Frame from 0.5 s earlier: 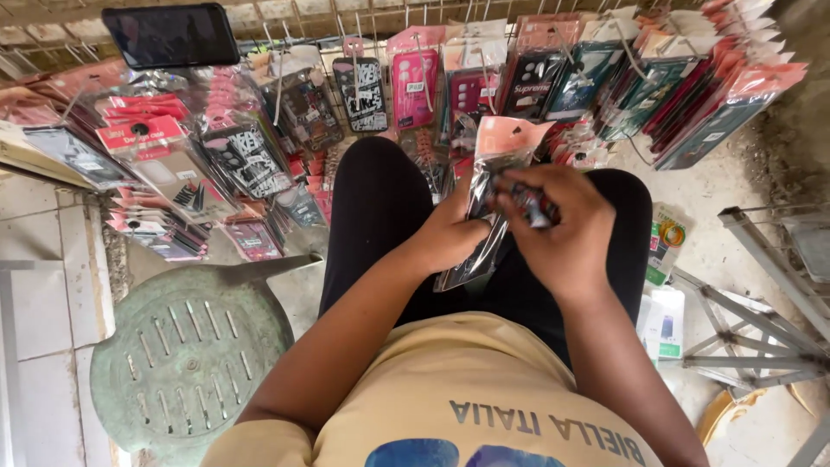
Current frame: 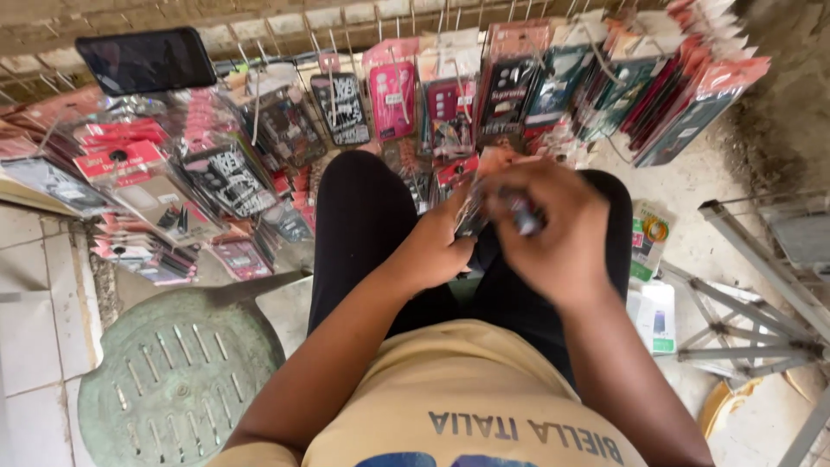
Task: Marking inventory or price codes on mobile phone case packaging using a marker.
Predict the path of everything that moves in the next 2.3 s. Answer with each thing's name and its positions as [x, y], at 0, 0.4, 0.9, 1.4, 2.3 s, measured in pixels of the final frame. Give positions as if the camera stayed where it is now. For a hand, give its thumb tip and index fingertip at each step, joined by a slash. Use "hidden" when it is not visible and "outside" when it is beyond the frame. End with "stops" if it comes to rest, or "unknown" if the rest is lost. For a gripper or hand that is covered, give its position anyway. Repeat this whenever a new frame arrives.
packaged black phone case with peach header: [475, 205] [470, 199] [442, 183] [442, 182] [464, 170]
dark marker pen: [519, 210] [545, 189] [504, 226] [465, 226] [530, 186]
left hand: [473, 238]/[481, 179] [461, 228]/[477, 176] [437, 147]/[465, 163] [451, 124]/[458, 118] [451, 155]/[448, 152]
right hand: [496, 196]/[492, 175] [513, 196]/[513, 180] [474, 232]/[475, 218] [446, 220]/[444, 209] [492, 188]/[491, 174]

